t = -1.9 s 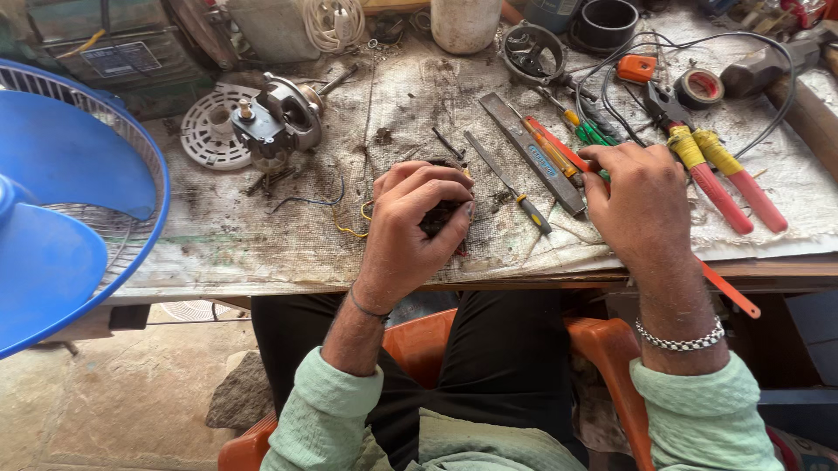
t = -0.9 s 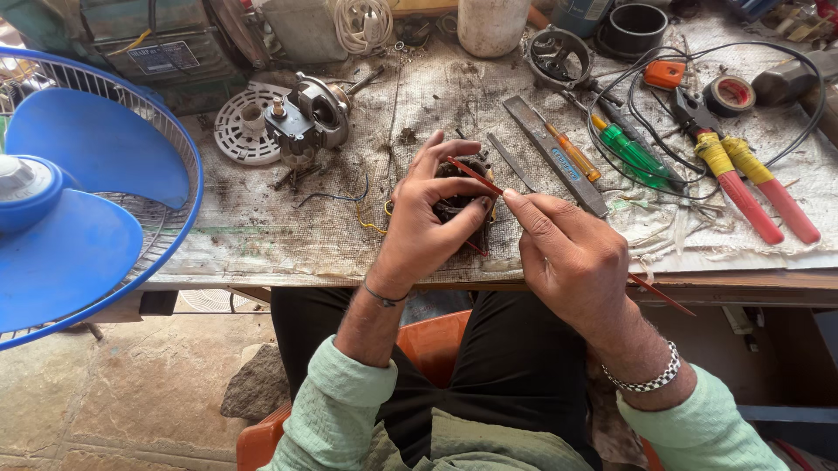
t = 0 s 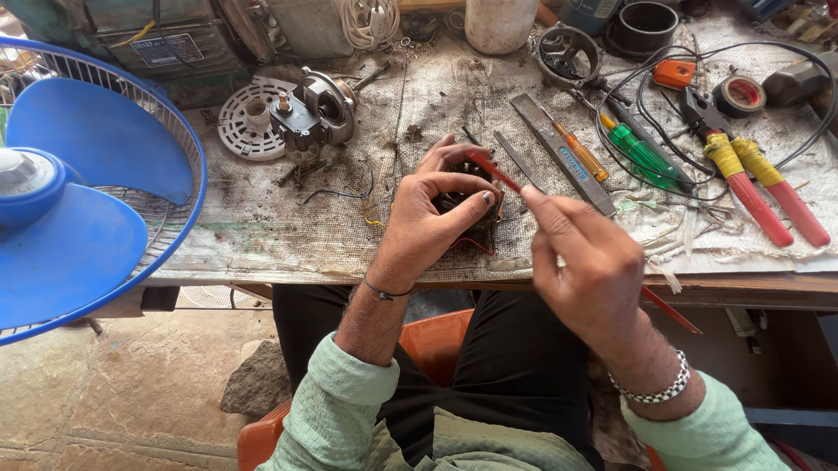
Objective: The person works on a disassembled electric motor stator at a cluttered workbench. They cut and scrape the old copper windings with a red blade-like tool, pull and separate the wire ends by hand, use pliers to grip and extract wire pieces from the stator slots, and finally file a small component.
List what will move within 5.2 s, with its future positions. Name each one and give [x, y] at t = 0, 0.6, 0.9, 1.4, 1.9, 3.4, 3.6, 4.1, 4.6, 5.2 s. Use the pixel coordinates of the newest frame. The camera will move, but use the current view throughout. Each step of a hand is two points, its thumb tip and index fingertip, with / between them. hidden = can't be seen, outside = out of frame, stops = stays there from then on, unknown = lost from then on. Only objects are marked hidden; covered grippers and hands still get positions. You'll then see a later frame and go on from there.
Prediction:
red hacksaw blade: [584, 243] [581, 247] [580, 248] [578, 242] [581, 241] [583, 260] [577, 263] [583, 261] [575, 264] [585, 260]
left hand: [491, 204]/[492, 192] [489, 205]/[491, 193] [490, 205]/[491, 193] [490, 204]/[493, 192] [487, 206]/[491, 193] [492, 199]/[483, 132] [485, 200]/[470, 133] [489, 199]/[462, 134] stops
right hand: [543, 224]/[529, 185] [543, 226]/[528, 185] [539, 229]/[526, 185] [543, 219]/[531, 183] [547, 220]/[532, 180] [534, 232]/[521, 187] [530, 235]/[512, 187] [538, 226]/[523, 178] [530, 240]/[510, 187] [539, 231]/[523, 177]

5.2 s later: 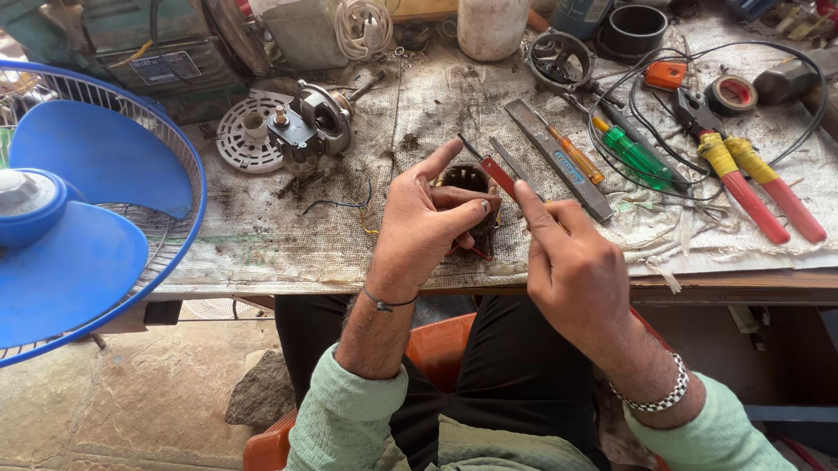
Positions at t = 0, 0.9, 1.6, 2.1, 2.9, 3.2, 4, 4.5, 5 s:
right hand: [537, 234]/[519, 182] [533, 235]/[517, 182] [522, 242]/[504, 191] [521, 240]/[502, 189] [522, 229]/[507, 175] [520, 235]/[500, 182] [527, 235]/[507, 185] [534, 229]/[518, 179] [534, 229]/[518, 178]

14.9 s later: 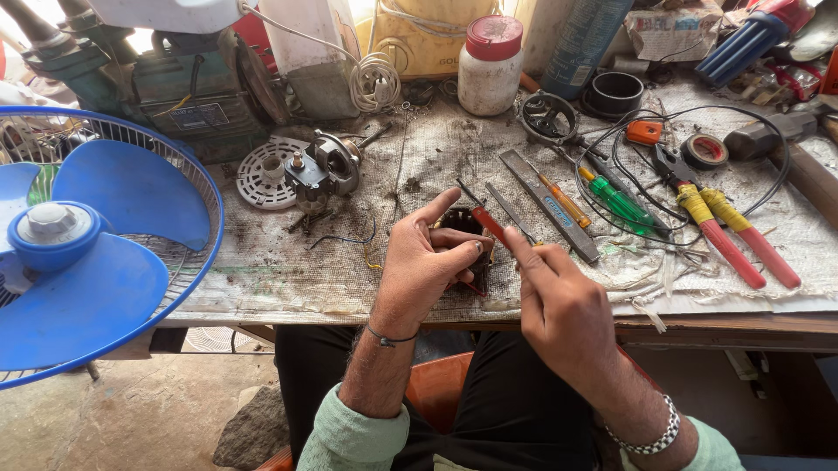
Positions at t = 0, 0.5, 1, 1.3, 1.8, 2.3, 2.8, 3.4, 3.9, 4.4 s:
red hacksaw blade: [575, 307] [568, 308] [577, 301] [576, 303] [570, 305] [579, 300] [570, 303] [625, 271] [665, 230] [640, 244]
left hand: [472, 248]/[452, 192] [474, 247]/[453, 190] [475, 247]/[454, 192] [476, 246]/[455, 190] [479, 246]/[455, 189] [476, 247]/[456, 190] [477, 246]/[456, 188] [440, 231]/[421, 178] [367, 227]/[353, 190] [378, 222]/[362, 185]
right hand: [527, 274]/[509, 227] [520, 278]/[499, 233] [528, 266]/[513, 223] [527, 269]/[510, 224] [522, 277]/[504, 231] [530, 267]/[513, 223] [525, 277]/[502, 233] [583, 236]/[569, 193] [595, 197]/[570, 181] [557, 226]/[544, 192]

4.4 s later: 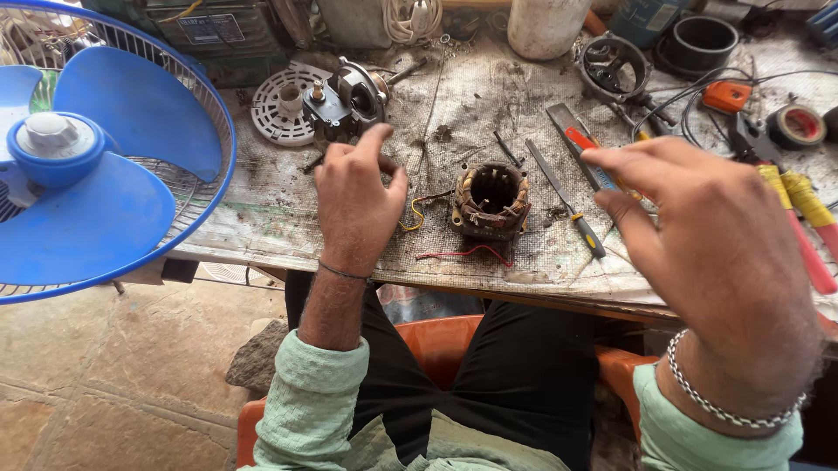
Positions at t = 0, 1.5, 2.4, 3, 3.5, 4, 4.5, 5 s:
left hand: [400, 170]/[387, 128] [478, 231]/[504, 190] [518, 238]/[513, 207] [513, 227]/[512, 213] [508, 222]/[505, 210] [510, 222]/[508, 210] [518, 234]/[517, 221] [518, 232]/[519, 222]
right hand: [600, 197]/[592, 155] [526, 240]/[522, 219] [532, 225]/[531, 208] [527, 218]/[528, 204] [545, 202]/[538, 187] [531, 219]/[530, 201] [536, 226]/[540, 224] [566, 214]/[571, 206]

